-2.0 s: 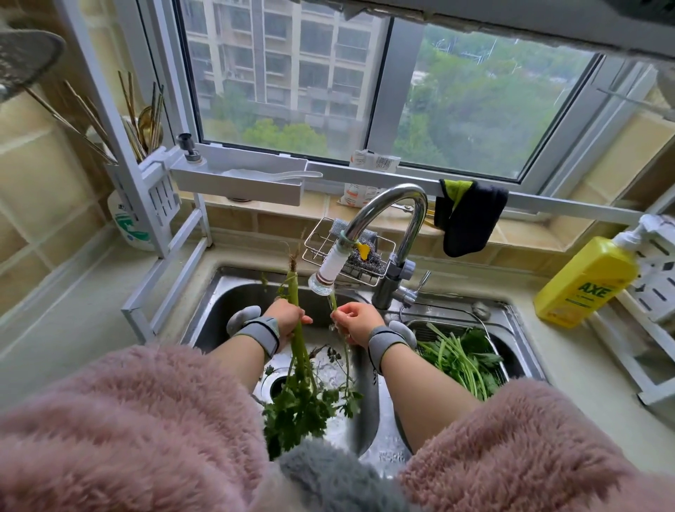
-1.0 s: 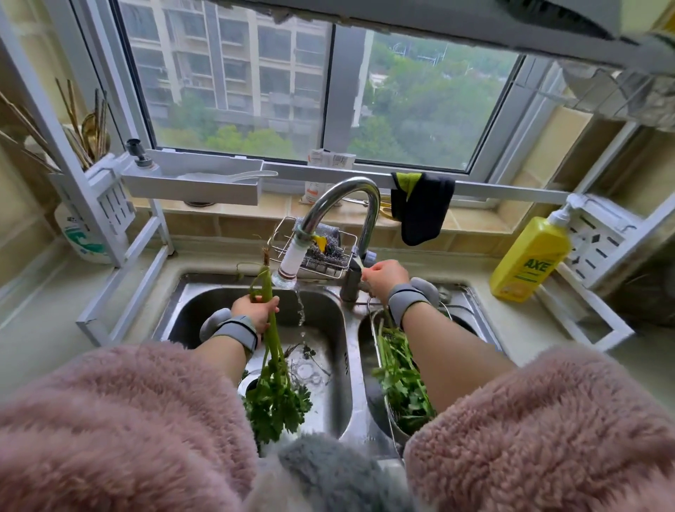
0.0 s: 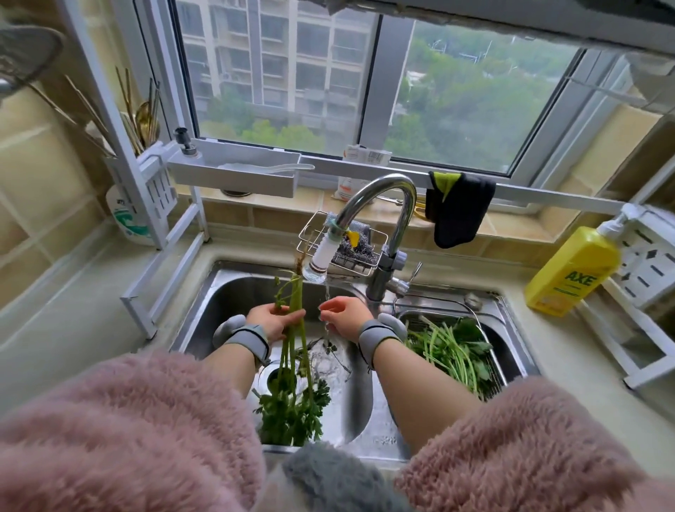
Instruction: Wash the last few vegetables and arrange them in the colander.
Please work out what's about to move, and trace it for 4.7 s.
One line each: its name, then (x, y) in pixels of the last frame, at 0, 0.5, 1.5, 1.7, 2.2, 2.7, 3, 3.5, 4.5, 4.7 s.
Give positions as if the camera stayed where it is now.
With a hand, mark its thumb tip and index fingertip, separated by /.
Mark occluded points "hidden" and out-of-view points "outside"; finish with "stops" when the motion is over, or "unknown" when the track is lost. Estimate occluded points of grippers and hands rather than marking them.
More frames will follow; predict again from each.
bunch of leafy celery: (292, 364) (293, 362) (272, 365) (262, 365) (269, 359) (275, 353) (281, 354) (286, 358) (269, 367) (273, 365)
leafy celery stalk: hidden hidden (355, 383) (356, 374) (334, 355) (340, 348) (343, 349) (329, 350) (344, 353) (334, 352)
left hand: (304, 313)/(296, 312) (302, 332)/(300, 326) (292, 335)/(291, 330) (279, 338)/(279, 333) (283, 326)/(281, 323) (284, 318)/(281, 315) (289, 314)/(290, 318) (290, 318)/(290, 325) (277, 324)/(277, 331) (282, 324)/(282, 329)
right hand: (323, 313)/(319, 312) (298, 306)/(299, 303) (324, 312)/(313, 308) (340, 308)/(338, 311) (329, 285)/(323, 300) (326, 281)/(314, 283) (325, 281)/(316, 294) (291, 300)/(293, 299) (318, 303)/(313, 312) (324, 288)/(318, 306)

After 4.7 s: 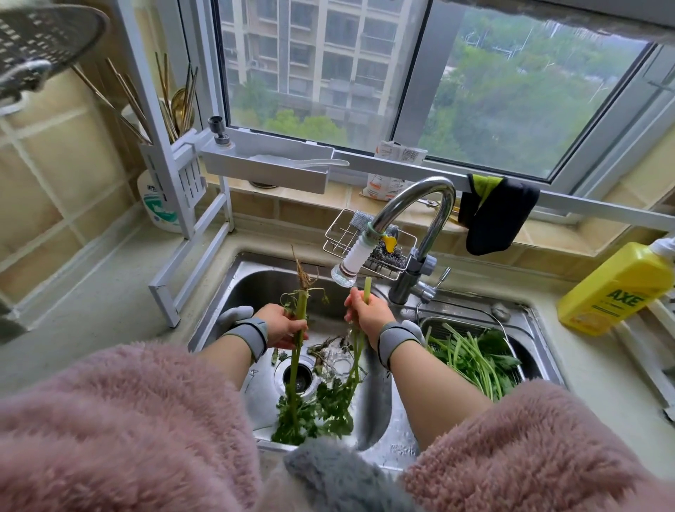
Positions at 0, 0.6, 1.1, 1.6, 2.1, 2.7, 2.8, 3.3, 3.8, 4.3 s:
bunch of leafy celery: (294, 364) (299, 357) (304, 360) (320, 361) (324, 362) (312, 352) (312, 353) (309, 347) (307, 354) (303, 341)
leafy celery stalk: (356, 357) (345, 347) (351, 351) (347, 351) (350, 356) (359, 362) (360, 362) (376, 380) (376, 369) (380, 364)
left hand: (305, 323)/(305, 328) (309, 318)/(309, 323) (321, 318)/(315, 319) (330, 326)/(329, 326) (326, 325)/(324, 325) (330, 315)/(324, 319) (328, 314)/(322, 320) (329, 318)/(325, 330) (327, 315)/(337, 319) (334, 307)/(338, 323)
right hand: (350, 289)/(344, 307) (345, 293)/(339, 298) (321, 303)/(322, 304) (320, 307)/(321, 304) (322, 308)/(321, 309) (332, 307)/(327, 320) (332, 309)/(329, 322) (353, 323)/(349, 326) (374, 310)/(367, 323) (349, 305)/(348, 295)

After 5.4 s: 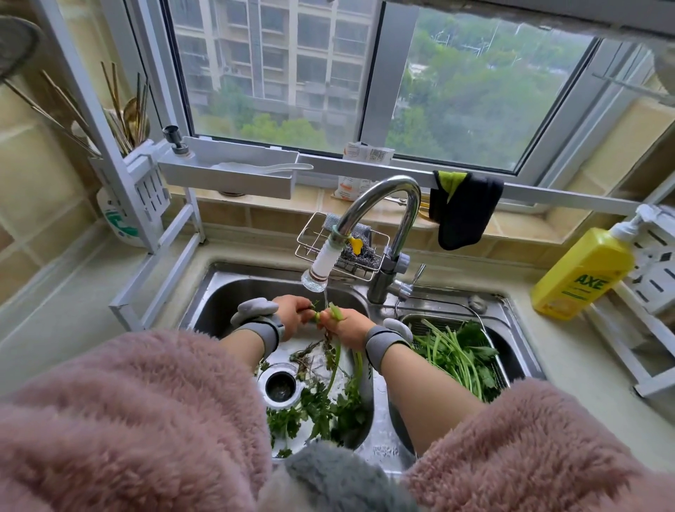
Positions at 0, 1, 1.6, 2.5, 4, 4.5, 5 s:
bunch of leafy celery: (285, 333) (304, 357) (298, 351) (306, 356) (302, 345) (315, 300) (296, 267)
leafy celery stalk: (355, 369) (356, 359) (349, 349) (348, 346) (349, 341) (356, 353) (351, 352)
left hand: (310, 309)/(311, 308) (326, 311)/(318, 305) (323, 308)/(326, 309) (320, 315)/(329, 318) (320, 303)/(325, 309) (306, 270)/(309, 266) (273, 230)/(279, 232)
right hand: (316, 313)/(318, 331) (335, 295)/(330, 303) (325, 293)/(321, 301) (324, 297)/(319, 306) (329, 287)/(327, 293) (316, 301)/(316, 317) (317, 304)/(325, 316)

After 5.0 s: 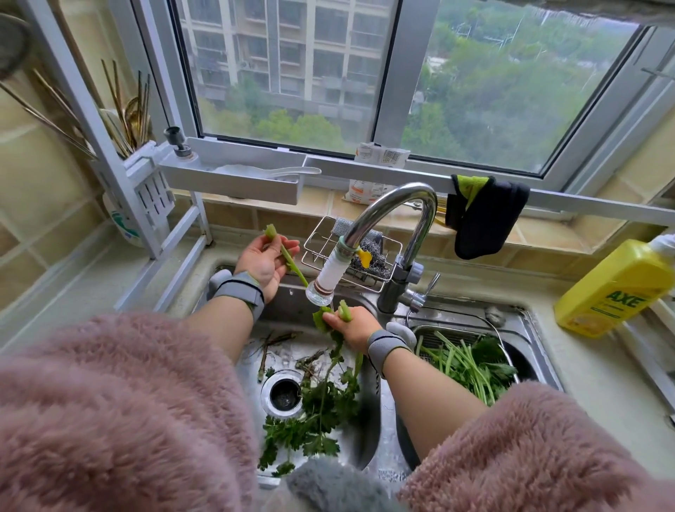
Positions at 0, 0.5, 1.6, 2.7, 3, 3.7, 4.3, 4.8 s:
bunch of leafy celery: (301, 277) (297, 272) (298, 297) (296, 374) (296, 375) (288, 384) (285, 385) (295, 389)
leafy celery stalk: (356, 369) (359, 368) (367, 366) (349, 359) (349, 360) (348, 359) (349, 356) (352, 368)
left hand: (278, 237)/(284, 240) (271, 230)/(278, 232) (276, 250)/(282, 252) (315, 309)/(320, 328) (318, 312)/(328, 328) (326, 325)/(323, 339) (326, 327)/(329, 340) (345, 343)/(335, 344)
right hand: (322, 315)/(331, 330) (326, 322)/(328, 334) (346, 321)/(344, 326) (320, 309)/(318, 322) (324, 311)/(329, 311) (329, 298)/(329, 314) (351, 294)/(334, 317) (342, 295)/(343, 324)

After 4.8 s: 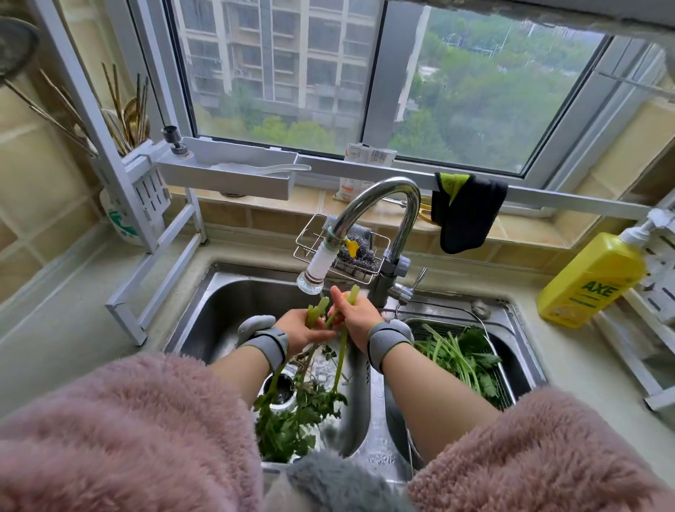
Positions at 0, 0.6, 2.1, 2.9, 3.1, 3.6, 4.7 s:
bunch of leafy celery: (287, 375) (285, 379) (292, 372) (284, 374) (275, 380) (281, 372) (289, 268)
leafy celery stalk: (342, 354) (346, 353) (336, 346) (307, 332) hidden hidden hidden
left hand: (334, 331)/(325, 332) (322, 340)/(313, 348) (314, 302)/(318, 318) (311, 313)/(316, 326) (305, 319)/(308, 331) (305, 316)/(306, 330) (254, 217)/(264, 230)
right hand: (332, 285)/(333, 313) (325, 302)/(320, 293) (347, 289)/(350, 293) (316, 295)/(322, 297) (312, 296)/(312, 297) (316, 291)/(316, 287) (304, 300)/(305, 310)

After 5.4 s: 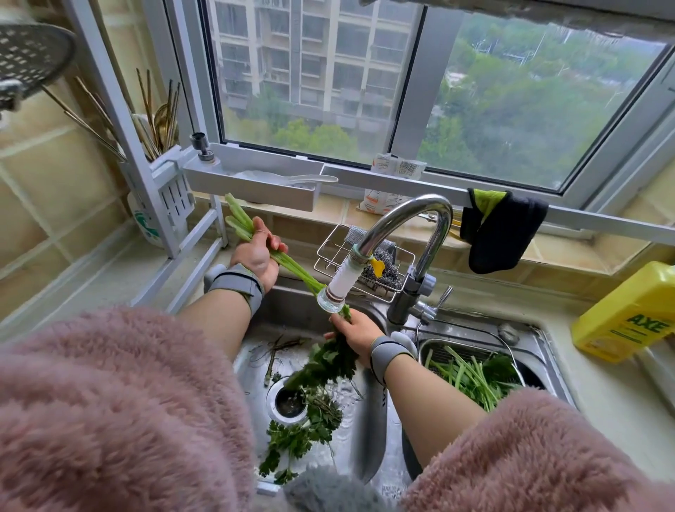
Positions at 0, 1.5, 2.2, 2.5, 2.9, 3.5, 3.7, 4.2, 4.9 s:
bunch of leafy celery: (308, 279) (296, 280) (294, 293) (291, 296) (284, 301) (279, 305) (283, 321) (271, 361) (429, 415)
left hand: (259, 217)/(269, 235) (245, 226)/(253, 248) (243, 242)/(253, 263) (238, 242)/(248, 264) (232, 242)/(241, 265) (224, 249)/(239, 268) (227, 260)/(239, 280) (222, 287)/(227, 313) (436, 332)/(436, 366)
right hand: (324, 318)/(327, 321) (342, 326)/(340, 318) (345, 312)/(348, 328) (353, 317)/(347, 331) (353, 310)/(339, 332) (346, 325)/(337, 326) (346, 340)/(334, 342) (346, 366)/(343, 364) (505, 420)/(496, 423)

